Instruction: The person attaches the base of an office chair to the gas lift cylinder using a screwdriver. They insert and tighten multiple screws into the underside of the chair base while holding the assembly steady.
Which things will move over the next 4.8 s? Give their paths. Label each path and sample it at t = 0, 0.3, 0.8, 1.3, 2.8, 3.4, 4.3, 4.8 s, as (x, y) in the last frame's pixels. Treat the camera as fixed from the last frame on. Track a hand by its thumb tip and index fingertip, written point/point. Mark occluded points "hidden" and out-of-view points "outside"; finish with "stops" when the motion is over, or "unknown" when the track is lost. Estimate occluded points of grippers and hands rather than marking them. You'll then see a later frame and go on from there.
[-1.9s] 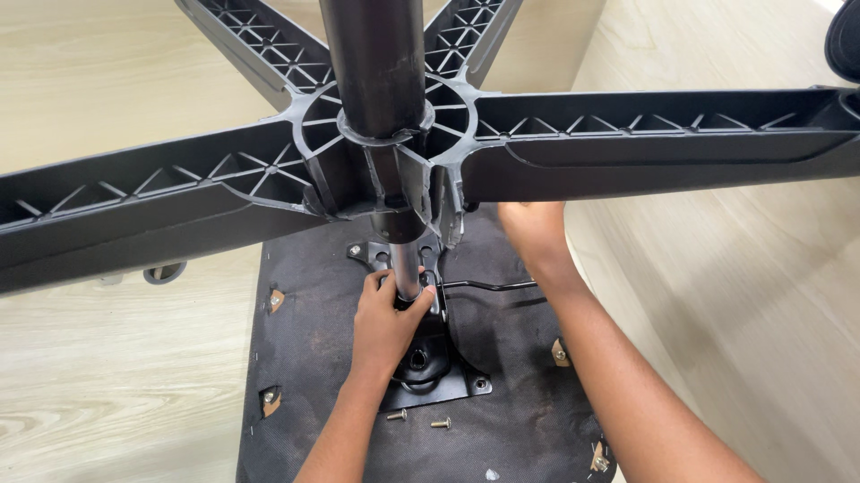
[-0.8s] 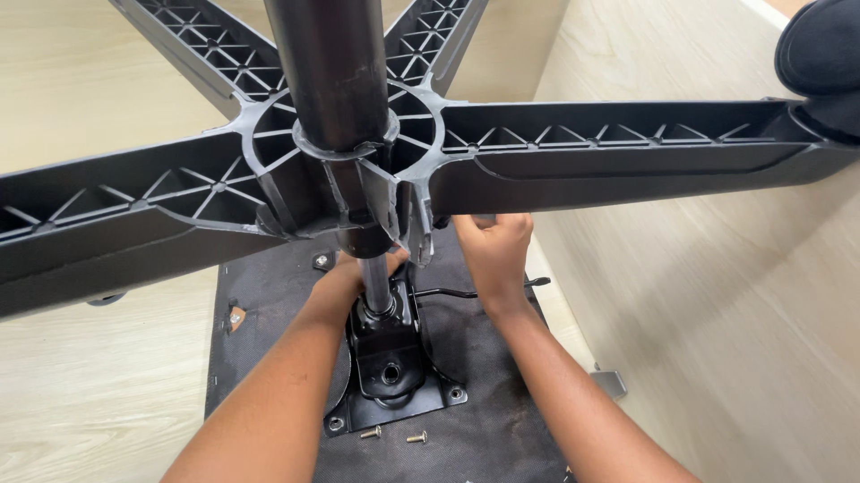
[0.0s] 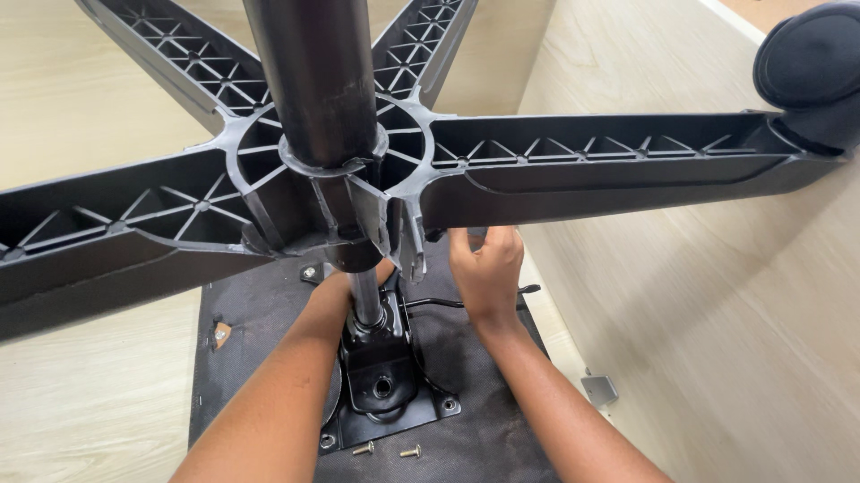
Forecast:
black-handled screwdriver: (435, 235) (431, 244) (435, 254) (442, 245) (446, 236) (448, 240) (447, 239) (444, 233)
right hand: (456, 215)/(460, 211) (444, 236)/(455, 231) (447, 266)/(467, 247) (467, 252)/(481, 230) (484, 223)/(491, 208) (483, 227)/(489, 215) (471, 228)/(487, 211) (470, 218)/(475, 204)

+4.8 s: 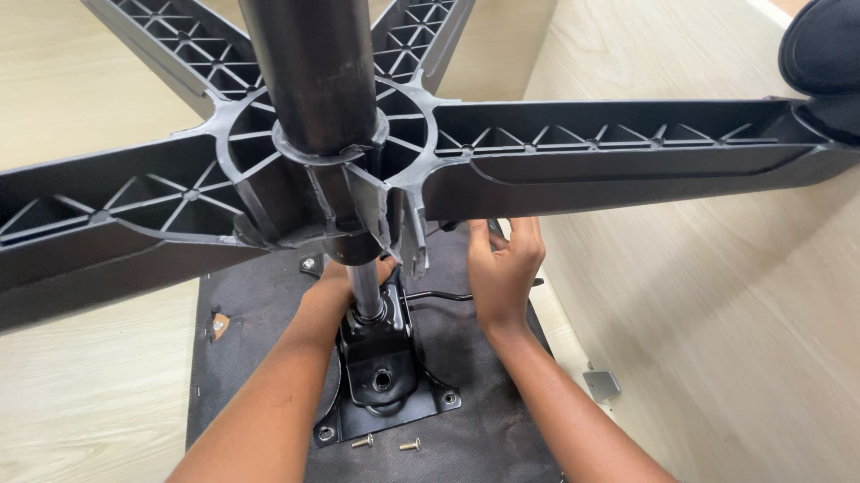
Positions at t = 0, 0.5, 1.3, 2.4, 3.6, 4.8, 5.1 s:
right hand: (475, 209)/(481, 195) (468, 208)/(466, 203) (446, 211)/(445, 207) (470, 203)/(469, 200) (461, 197)/(465, 201) (440, 199)/(438, 196) (443, 193)/(438, 185)

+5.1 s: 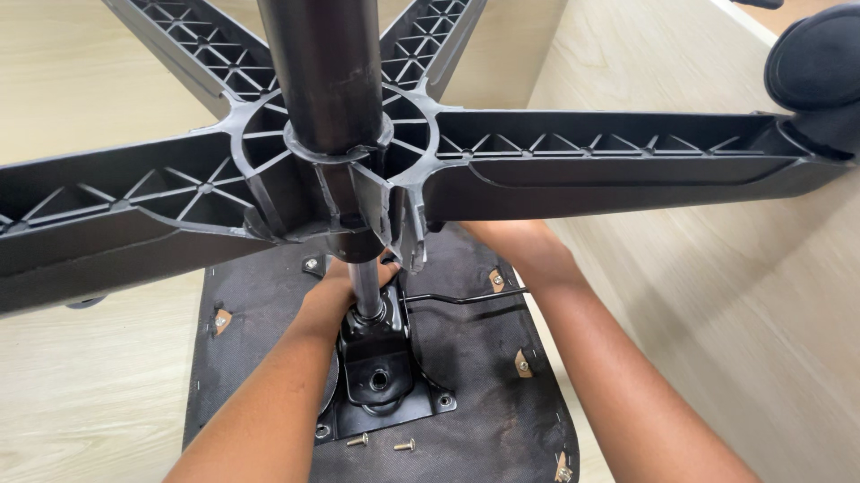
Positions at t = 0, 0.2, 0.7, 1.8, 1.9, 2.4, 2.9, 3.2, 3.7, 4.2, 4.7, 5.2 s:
left hand: (397, 266)/(385, 249) (398, 267)/(386, 248) (399, 267)/(389, 244) (403, 261)/(400, 242) (404, 261)/(398, 241) (398, 266)/(383, 244) (398, 262)/(389, 240) (395, 267)/(386, 246) (390, 259)/(377, 253) (358, 308)/(352, 288) (423, 363)/(343, 305) (419, 363)/(345, 304)
right hand: (443, 198)/(438, 191) (424, 209)/(430, 208) (447, 220)/(450, 217) (435, 208)/(440, 194) (439, 210)/(440, 202) (456, 209)/(456, 200) (433, 217)/(424, 227) (426, 213)/(426, 212) (461, 200)/(458, 203) (450, 202)/(456, 202) (443, 200)/(453, 211) (447, 195)/(445, 208)

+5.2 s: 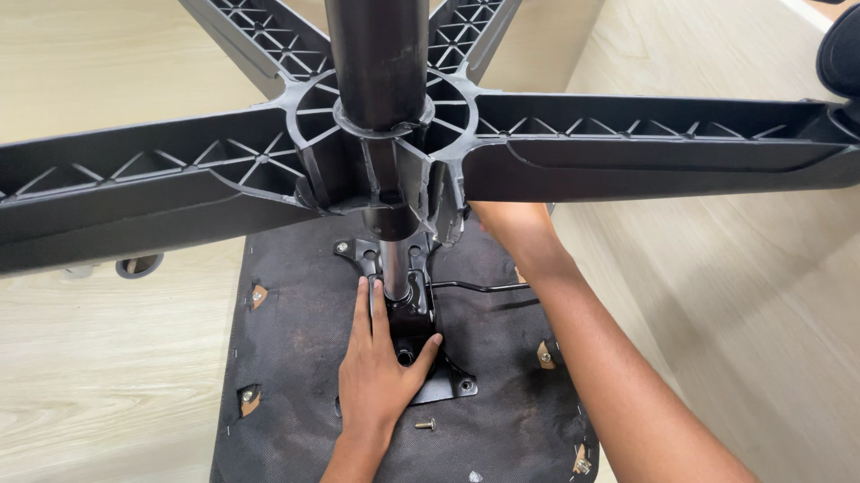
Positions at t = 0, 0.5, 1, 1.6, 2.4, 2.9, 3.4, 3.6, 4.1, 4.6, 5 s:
right hand: (471, 177)/(469, 190) (462, 184)/(469, 182) (468, 197)/(478, 184) (474, 175)/(481, 164) (471, 182)/(475, 192) (471, 183)/(473, 193) (471, 190)/(475, 196) (462, 198)/(470, 198) (465, 190)/(470, 186) stops

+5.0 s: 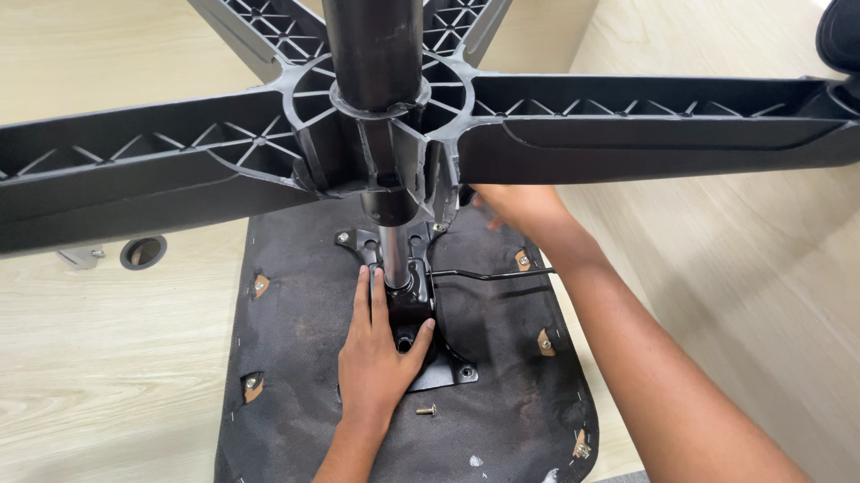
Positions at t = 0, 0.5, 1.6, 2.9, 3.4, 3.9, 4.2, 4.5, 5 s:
left hand: (428, 321)/(371, 271) (430, 320)/(373, 270) (418, 269)/(397, 274) (409, 267)/(402, 262) (414, 264)/(406, 254) stops
right hand: (466, 172)/(470, 169) (452, 179)/(468, 170) (467, 167)/(481, 176) (476, 174)/(489, 175) (473, 178)/(486, 177) (455, 192)/(467, 187) (466, 193)/(478, 190) (467, 197)/(478, 190) (467, 226)/(486, 195)

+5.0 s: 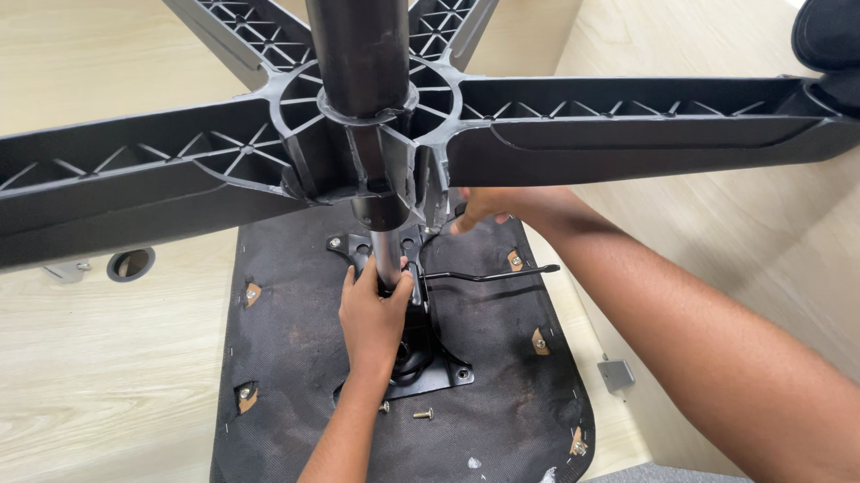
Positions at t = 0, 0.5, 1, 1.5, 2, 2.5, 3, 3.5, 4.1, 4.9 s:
black-handled screwdriver: (461, 211) (472, 222) (462, 249) (451, 248) stops
right hand: (458, 231)/(476, 200) (473, 213)/(504, 228) (470, 253)/(474, 236) (431, 228)/(431, 221) (419, 229)/(430, 227) (420, 230)/(428, 219) (423, 227)/(428, 221) (433, 220)/(437, 215) (433, 221)/(427, 214) (435, 226)/(445, 218)

